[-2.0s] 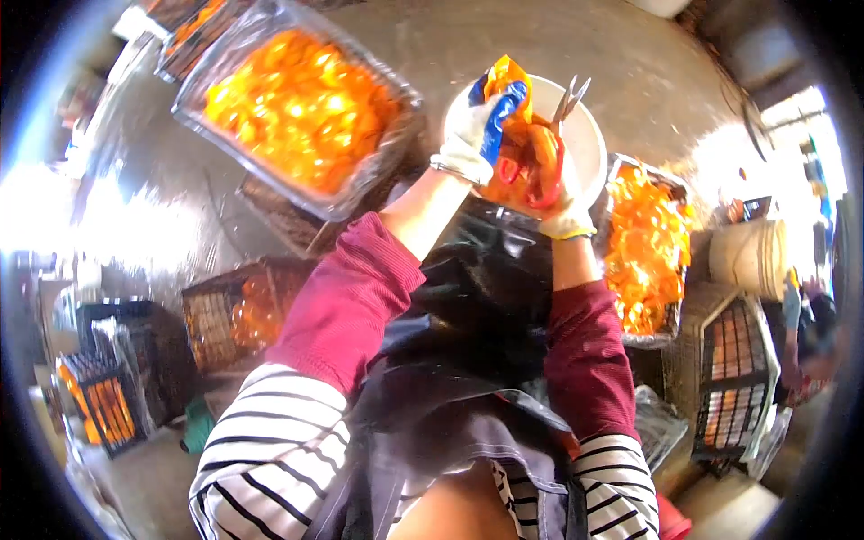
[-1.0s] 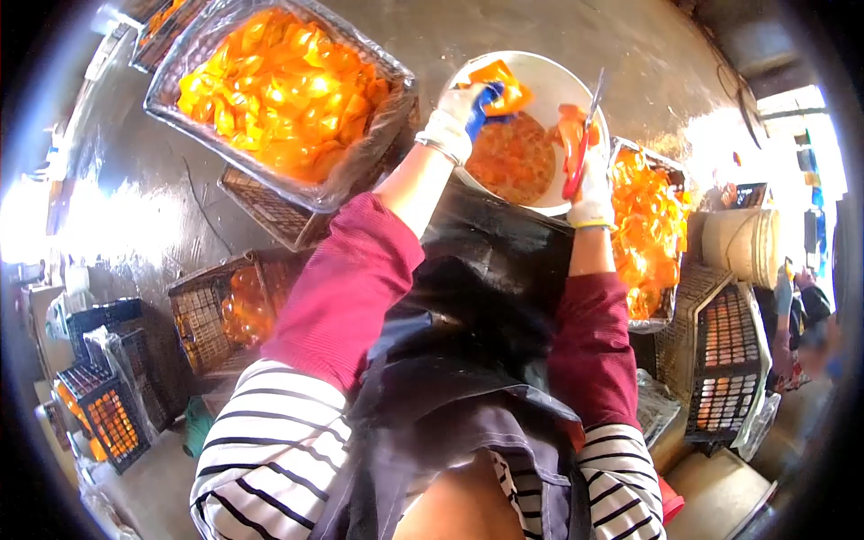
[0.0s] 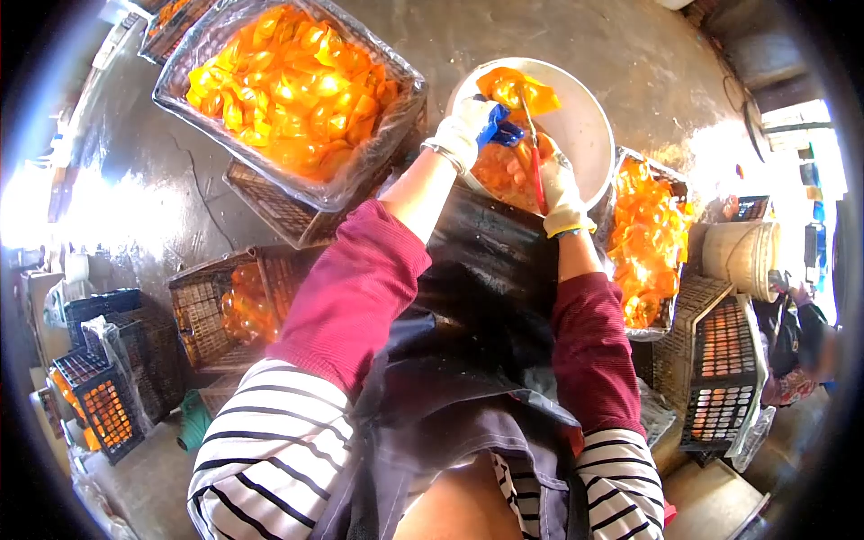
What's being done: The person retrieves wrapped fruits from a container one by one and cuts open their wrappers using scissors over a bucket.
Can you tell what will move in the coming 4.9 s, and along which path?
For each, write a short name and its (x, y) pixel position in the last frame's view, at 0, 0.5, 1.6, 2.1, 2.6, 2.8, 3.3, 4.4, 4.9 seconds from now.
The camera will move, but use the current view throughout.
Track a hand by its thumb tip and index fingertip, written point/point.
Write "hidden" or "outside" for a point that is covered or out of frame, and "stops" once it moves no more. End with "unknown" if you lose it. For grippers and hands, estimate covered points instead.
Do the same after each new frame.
red-handled scissors: (533, 148) (537, 149) (552, 154) (610, 196) (603, 189) (585, 171) (534, 161) (551, 155) (553, 163)
orange plastic fruit packet: (517, 92) (522, 101) (538, 99) hidden hidden hidden hidden hidden hidden
orange plastic fruit packet: hidden hidden hidden hidden hidden (325, 110) (524, 111) (525, 108) (550, 111)
left hand: (501, 108)/(505, 103) (498, 110)/(499, 116) (527, 104)/(513, 102) (309, 146)/(292, 137) (317, 137)/(302, 135) (308, 95)/(317, 90) (505, 80)/(520, 79) (525, 112)/(527, 99) (563, 128)/(534, 120)
right hand: (525, 149)/(524, 140) (529, 146)/(524, 145) (556, 156)/(553, 145) (639, 179)/(617, 166) (628, 164)/(600, 147) (587, 147)/(562, 139) (515, 162)/(509, 159) (537, 151)/(527, 149) (540, 151)/(529, 158)

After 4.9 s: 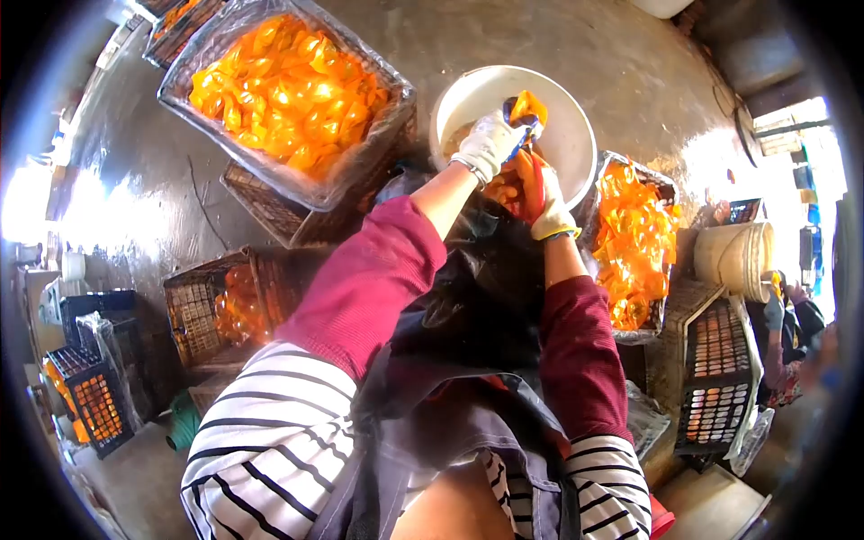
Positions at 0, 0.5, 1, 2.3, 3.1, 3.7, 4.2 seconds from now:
red-handled scissors: (532, 162) (600, 184) (564, 167) (506, 161) (515, 159) (520, 158) (529, 157)
orange plastic fruit packet: hidden hidden (309, 115) (478, 106) (495, 106) (503, 110) (513, 110)
left hand: (539, 127)/(514, 122) (332, 119)/(299, 107) (294, 111)/(304, 101) (484, 82)/(498, 88) (493, 122)/(486, 124) (502, 124)/(493, 114) (502, 121)/(499, 113)
right hand: (519, 150)/(509, 157) (626, 175)/(604, 150) (593, 149)/(565, 134) (491, 166)/(488, 156) (502, 160)/(508, 155) (504, 151)/(497, 156) (518, 148)/(506, 152)

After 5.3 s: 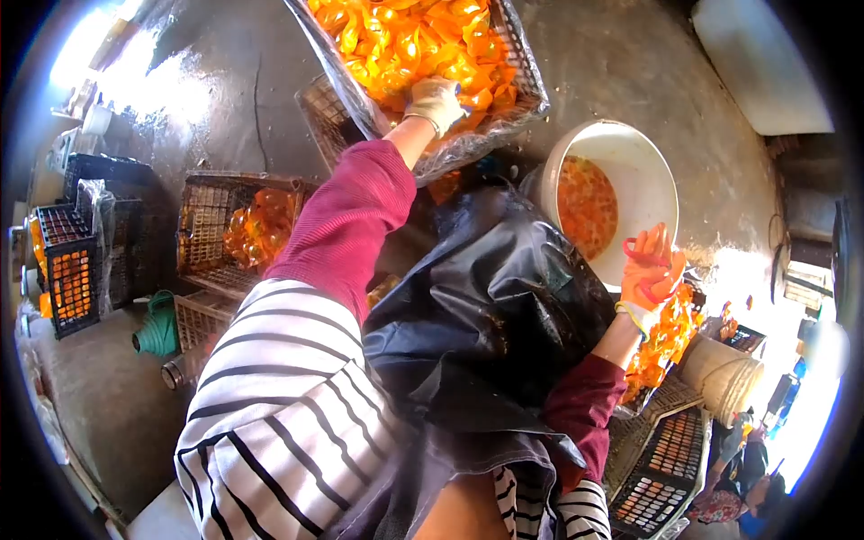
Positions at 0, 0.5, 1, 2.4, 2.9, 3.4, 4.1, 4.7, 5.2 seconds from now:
red-handled scissors: (651, 266) (639, 258) (641, 245) (621, 227) (622, 226) (613, 224) (630, 227) (628, 234) (637, 230)
orange plastic fruit packet: hidden hidden (473, 86) (649, 173) (636, 177) (626, 179) (649, 195) (643, 190) (642, 186)
left hand: (467, 106)/(452, 87) (473, 109)/(459, 82) (469, 54)/(469, 65) (646, 177)/(651, 156) (617, 208)/(625, 195) (590, 185)/(589, 179) (644, 164)/(648, 168) (628, 180)/(618, 173) (617, 180)/(613, 164)
right hand: (683, 258)/(667, 234) (670, 250)/(654, 233) (644, 233)/(632, 219) (610, 229)/(617, 218) (613, 223)/(616, 211) (603, 222)/(611, 211) (618, 222)/(613, 216) (626, 230)/(617, 224) (630, 225)/(616, 223)

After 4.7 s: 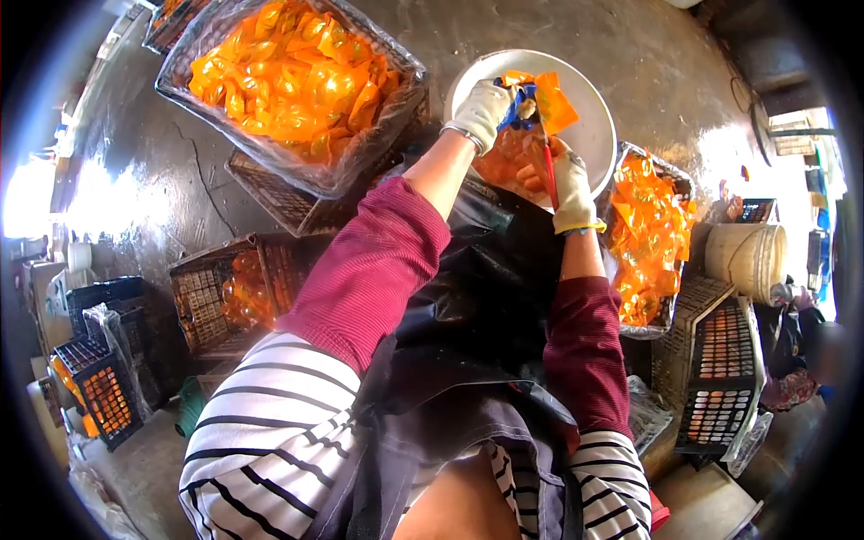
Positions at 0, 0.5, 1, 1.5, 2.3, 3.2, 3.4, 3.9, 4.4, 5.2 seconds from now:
red-handled scissors: (547, 148) (549, 139) (629, 189) (578, 154) (525, 152) (539, 146) (541, 146) (548, 146) (548, 156) (542, 151)
orange plastic fruit packet: hidden hidden hidden hidden (519, 85) (532, 86) (537, 96) (537, 92) (552, 103) (541, 84)
left hand: (523, 98)/(514, 97) (515, 104)/(507, 91) (340, 69)/(339, 71) (342, 86)/(318, 75) (504, 67)/(507, 70) (522, 97)/(519, 96) (528, 105)/(514, 108) (529, 88)/(519, 96) (567, 106)/(548, 98) (551, 109)/(543, 107)
right hand: (540, 145)/(533, 144) (536, 138)/(525, 143) (636, 173)/(653, 162) (611, 134)/(582, 120) (510, 154)/(505, 147) (525, 142)/(522, 136) (527, 141)/(524, 138) (534, 141)/(529, 144) (529, 144)/(525, 144) (524, 137)/(520, 139)

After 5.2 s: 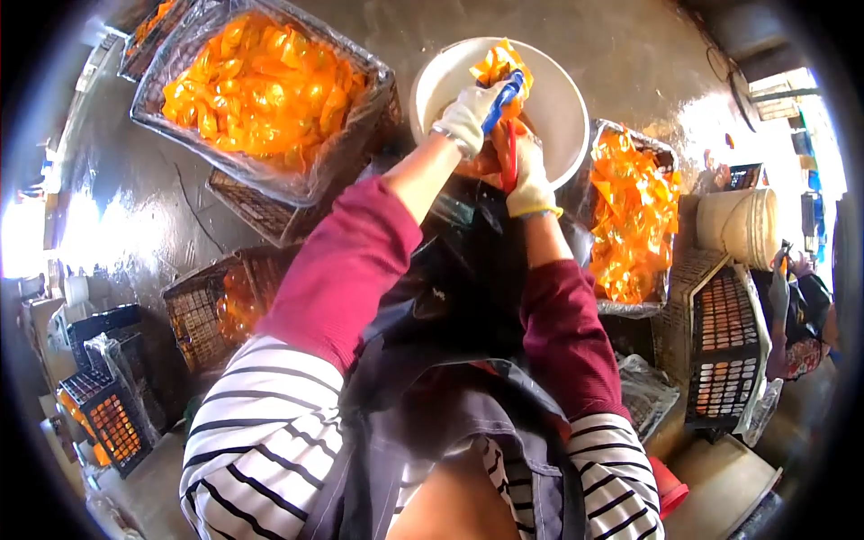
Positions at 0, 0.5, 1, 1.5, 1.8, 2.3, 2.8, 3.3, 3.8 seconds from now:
red-handled scissors: (510, 135) (511, 130) (605, 174) (609, 162) (640, 160) (636, 252) (688, 296) (597, 163) (511, 133)
orange plastic fruit packet: hidden hidden hidden hidden hidden hidden hidden (292, 97) (460, 71)
left hand: (512, 92)/(506, 91) (516, 81)/(516, 74) (383, 75)/(389, 53) (252, 161)/(265, 146) (282, 181)/(289, 169) (279, 154)/(273, 148) (300, 153)/(289, 145) (270, 91)/(279, 84) (448, 44)/(448, 53)
right hand: (490, 123)/(488, 125) (470, 157)/(489, 130) (647, 162)/(625, 137) (608, 158)/(595, 153) (643, 170)/(647, 171) (626, 253)/(633, 243) (687, 289)/(682, 281) (607, 167)/(592, 147) (491, 131)/(488, 122)

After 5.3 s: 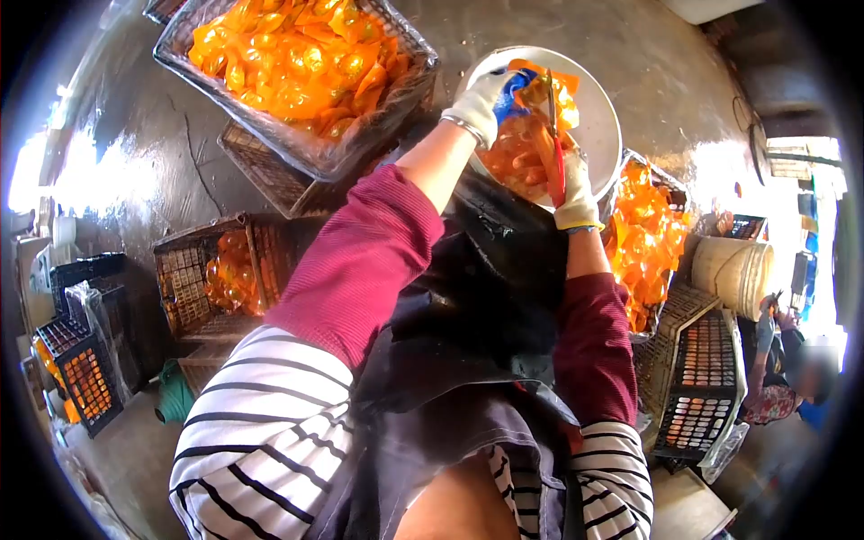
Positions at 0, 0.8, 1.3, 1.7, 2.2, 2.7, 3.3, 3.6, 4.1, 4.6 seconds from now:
red-handled scissors: (555, 138) (564, 145) (567, 137) (618, 179) (602, 170) (593, 175) (557, 157) (546, 142) (555, 147) (555, 146)
orange plastic fruit packet: (547, 94) (554, 101) (558, 100) (676, 160) hidden hidden hidden hidden hidden hidden
orange plastic fruit packet: hidden hidden hidden hidden hidden hidden (481, 45) (538, 76) (552, 83) (547, 92)
left hand: (525, 68)/(531, 73) (544, 100)/(526, 99) (543, 109)/(531, 99) (387, 70)/(373, 73) (354, 119)/(331, 96) (359, 124)/(350, 120) (485, 44)/(478, 53) (541, 61)/(540, 65) (541, 104)/(534, 87) (531, 105)/(523, 99)
right hand: (543, 136)/(538, 129) (555, 138)/(549, 139) (567, 143)/(565, 137) (651, 165)/(625, 148) (637, 156)/(602, 128) (613, 146)/(588, 135) (543, 146)/(539, 136) (531, 141)/(527, 137) (545, 137)/(539, 133) (553, 137)/(543, 135)

